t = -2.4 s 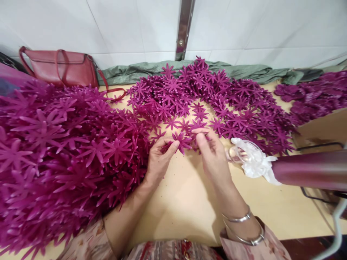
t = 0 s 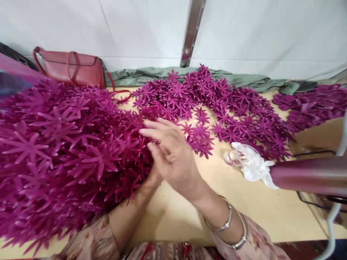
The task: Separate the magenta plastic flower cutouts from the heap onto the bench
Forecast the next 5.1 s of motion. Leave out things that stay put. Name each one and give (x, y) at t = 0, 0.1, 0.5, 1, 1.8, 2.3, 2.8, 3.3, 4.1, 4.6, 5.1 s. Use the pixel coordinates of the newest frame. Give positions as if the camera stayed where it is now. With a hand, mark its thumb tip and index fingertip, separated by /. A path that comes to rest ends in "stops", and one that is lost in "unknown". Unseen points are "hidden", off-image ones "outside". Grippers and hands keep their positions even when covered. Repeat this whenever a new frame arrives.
small stack of magenta flower cutouts: hidden (186, 143) (184, 143) (184, 142) (188, 143) (182, 142) (180, 141) (178, 138) (176, 140) (175, 140) (178, 141)
left hand: (183, 142)/(180, 134) (183, 142)/(179, 135) (185, 144)/(180, 138) (183, 144)/(176, 135) (186, 145)/(185, 142) (179, 141)/(176, 144) (177, 140)/(175, 142) (178, 140)/(175, 142) (180, 141)/(177, 148) (180, 141)/(181, 144) (180, 141)/(175, 134)
right hand: (152, 143)/(139, 137) (172, 139)/(169, 134) (187, 144)/(186, 143) (204, 134)/(205, 137) (189, 141)/(193, 147) (197, 137)/(198, 142) (208, 135)/(204, 145) (196, 139)/(197, 139) (202, 136)/(207, 134) (197, 139)/(197, 137) (147, 153)/(127, 148)

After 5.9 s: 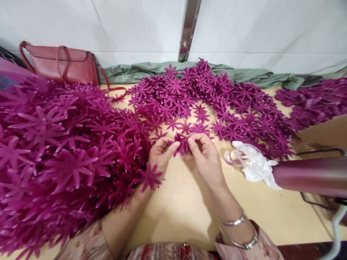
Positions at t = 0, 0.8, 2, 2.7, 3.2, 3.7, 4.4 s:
small stack of magenta flower cutouts: (182, 143) (177, 140) (175, 142) (177, 140) (179, 139) (180, 143) (182, 146)
left hand: (181, 142)/(174, 143) (175, 138)/(171, 136) (179, 141)/(174, 137) unknown
right hand: (189, 138)/(189, 143) (199, 138)/(195, 138) (183, 153)/(183, 146) outside (184, 141)/(184, 139) (199, 138)/(204, 138) (179, 153)/(186, 140)

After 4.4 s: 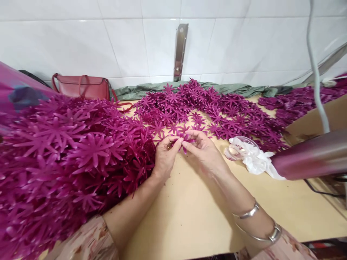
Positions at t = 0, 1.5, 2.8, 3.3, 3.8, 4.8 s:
small stack of magenta flower cutouts: (183, 139) (181, 144) (176, 152) (171, 139) stops
left hand: (184, 138)/(180, 141) (178, 142)/(178, 147) (186, 148)/(183, 138) (174, 140)/(169, 136) stops
right hand: (180, 143)/(186, 134) (192, 139)/(197, 134) (158, 127)/(146, 123) (173, 141)/(176, 139) (175, 137)/(181, 139) (173, 141)/(176, 130)

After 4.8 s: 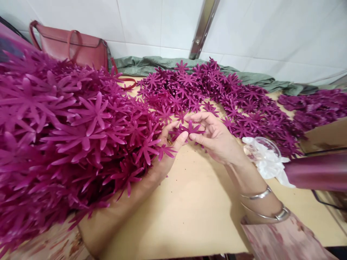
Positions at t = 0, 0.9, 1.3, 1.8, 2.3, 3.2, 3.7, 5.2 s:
small stack of magenta flower cutouts: (187, 131) (263, 197) (213, 164) (219, 178) (193, 143) (184, 140) (189, 155) hidden
left hand: (186, 133)/(182, 125) (259, 196)/(247, 198) (208, 166)/(205, 169) (214, 179)/(211, 181) (192, 148)/(189, 153) (188, 138)/(182, 142) (199, 154)/(198, 154) unknown
right hand: (189, 135)/(192, 121) (215, 119)/(203, 124) (198, 136)/(193, 137) (177, 141)/(175, 143) (204, 129)/(198, 126) (204, 127)/(201, 135) (204, 129)/(213, 131) (190, 127)/(186, 110)

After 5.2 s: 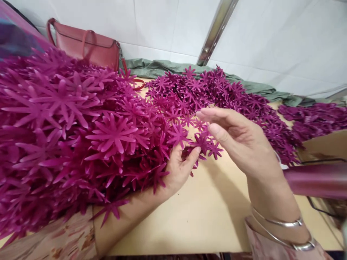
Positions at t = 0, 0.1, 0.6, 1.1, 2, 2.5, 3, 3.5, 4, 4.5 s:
small stack of magenta flower cutouts: hidden (189, 149) (193, 154) (192, 150) (214, 172) (196, 151) (194, 154) (199, 151) (197, 157) (230, 204)
right hand: (204, 131)/(200, 115) (204, 137)/(202, 124) (214, 135)/(217, 136) (216, 129)/(214, 128) (215, 129)/(196, 133) (208, 153)/(198, 138) (211, 136)/(211, 129) (205, 144)/(205, 143) (234, 117)/(219, 130) (205, 139)/(207, 125)

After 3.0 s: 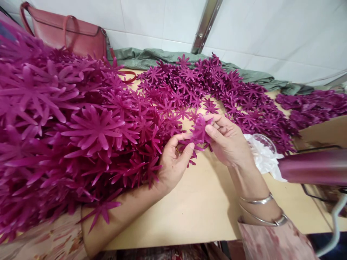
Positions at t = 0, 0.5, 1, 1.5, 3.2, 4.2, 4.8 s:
small stack of magenta flower cutouts: (187, 147) (192, 143) (190, 150) (223, 195) (218, 198) stops
magenta flower cutout: hidden hidden hidden hidden (207, 116) (179, 135) (172, 95)
left hand: (197, 143)/(191, 137) (200, 141)/(194, 143) (184, 135)/(191, 138) (231, 196)/(240, 198) (227, 204)/(231, 200) (226, 202)/(230, 198) (227, 202)/(230, 196)
right hand: (203, 127)/(204, 119) (197, 135)/(198, 135) (229, 106)/(213, 121) (199, 130)/(200, 116) (195, 133)/(187, 133) (182, 132)/(188, 130) (179, 99)/(186, 94)

